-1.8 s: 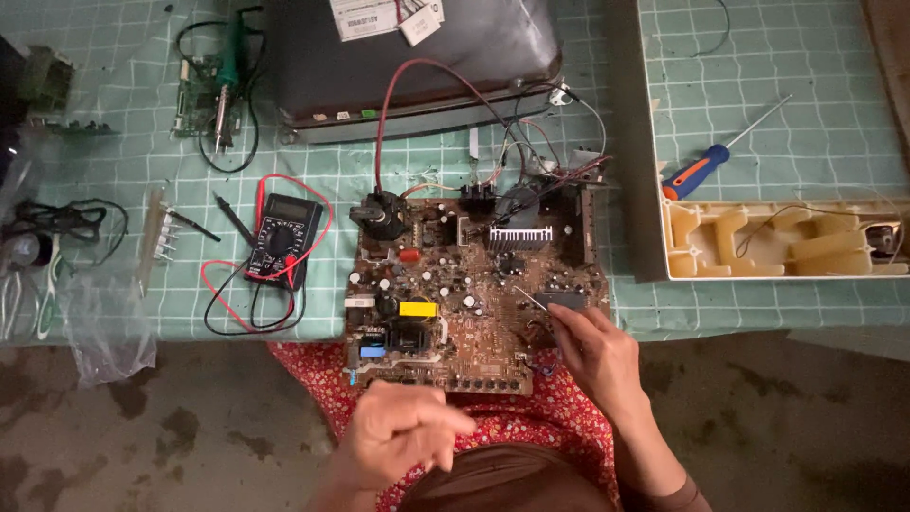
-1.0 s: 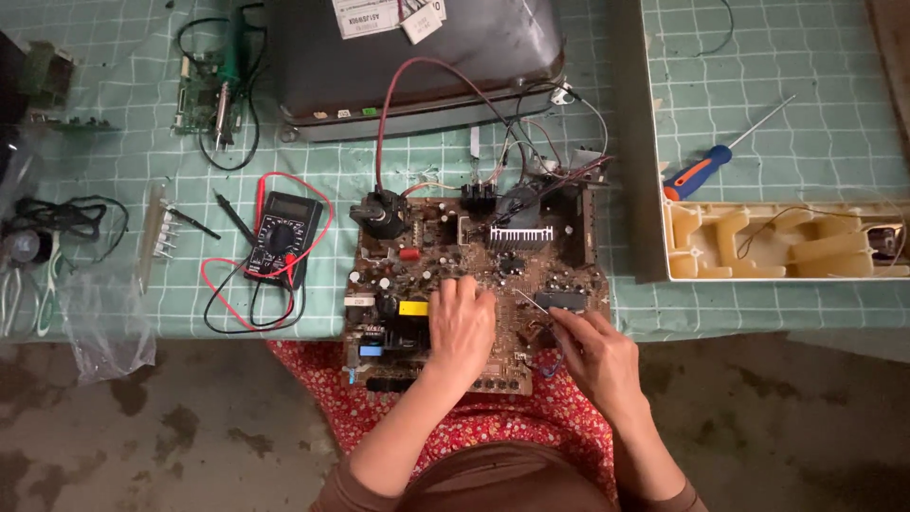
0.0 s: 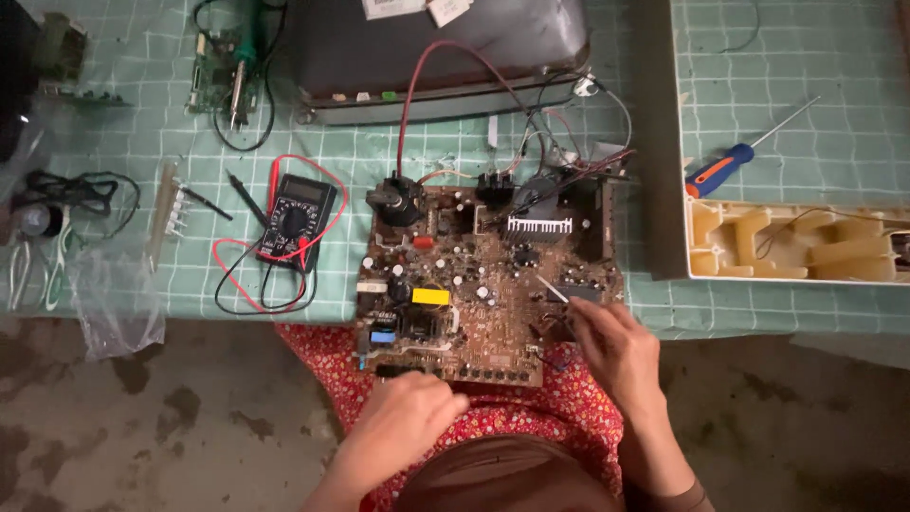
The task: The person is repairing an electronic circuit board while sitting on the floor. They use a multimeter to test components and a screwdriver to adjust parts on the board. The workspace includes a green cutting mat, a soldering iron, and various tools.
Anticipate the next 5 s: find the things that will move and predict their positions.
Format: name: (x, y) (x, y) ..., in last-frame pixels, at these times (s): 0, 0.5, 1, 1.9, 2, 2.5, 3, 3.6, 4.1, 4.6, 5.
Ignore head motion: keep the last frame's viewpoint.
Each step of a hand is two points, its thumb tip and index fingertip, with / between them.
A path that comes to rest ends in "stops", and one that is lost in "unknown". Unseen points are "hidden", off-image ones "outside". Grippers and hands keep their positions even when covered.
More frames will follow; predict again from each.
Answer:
small thin metal screwdriver: (555, 292) (557, 317) (524, 319) (522, 324) (523, 324) (523, 323) (562, 290) (573, 299) (556, 331) (588, 314) (589, 315)
short red and black wire with connector: (555, 356) (555, 356) (543, 323) (538, 316) (537, 316) (537, 316) (553, 335) (525, 312) (533, 321) (555, 349) (554, 345)
left hand: (461, 403)/(439, 415) (459, 313)/(466, 302) (468, 307)/(476, 305) (473, 311)/(474, 310) (477, 312)/(477, 314) (486, 305)/(489, 299) (528, 315)/(525, 299) (520, 304)/(520, 305) (533, 318)/(530, 309) (551, 358)/(552, 357) (556, 354)/(560, 352)
right hand: (577, 317)/(576, 298) (586, 349)/(584, 326) (551, 339)/(546, 326) (538, 337)/(538, 341) (536, 337)/(534, 336) (536, 334)/(529, 330) (585, 319)/(579, 304) (595, 323)/(583, 310) (547, 349)/(543, 348) (567, 349)/(559, 340) (567, 343)/(561, 327)

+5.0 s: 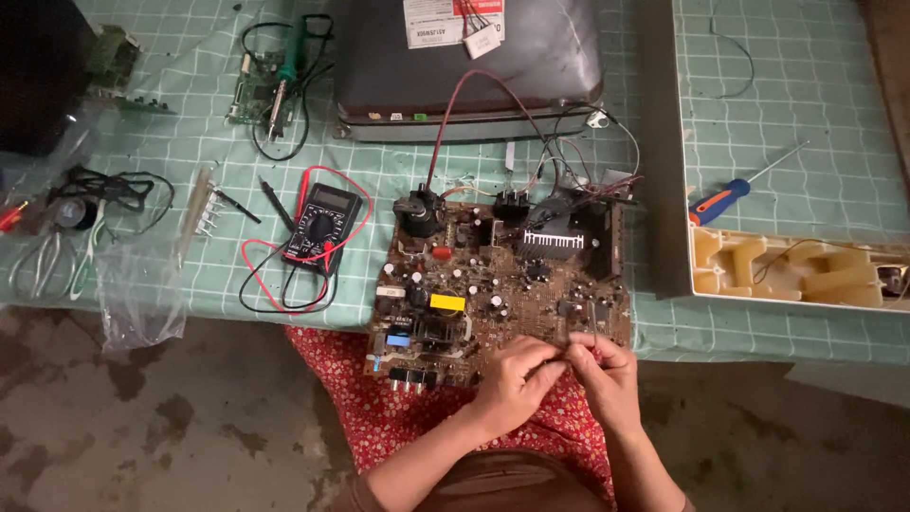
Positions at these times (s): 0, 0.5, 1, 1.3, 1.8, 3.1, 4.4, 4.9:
small thin metal screwdriver: (594, 327) (565, 363) (563, 363) (568, 346) (576, 317) (525, 309) stops
short red and black wire with connector: (562, 353) (542, 329) (529, 327) (546, 337) (551, 351) hidden hidden hidden
left hand: (563, 362)/(567, 359) (548, 353)/(552, 341) (540, 356)/(547, 346) (544, 356)/(550, 350) (542, 363)/(547, 344) (510, 346)/(499, 313) stops
right hand: (573, 353)/(568, 338) (549, 366)/(542, 352) (544, 366)/(537, 359) (554, 363)/(544, 356) (561, 341)/(554, 322) (544, 325)/(540, 314) (546, 323)/(532, 301) (547, 330)/(539, 310)

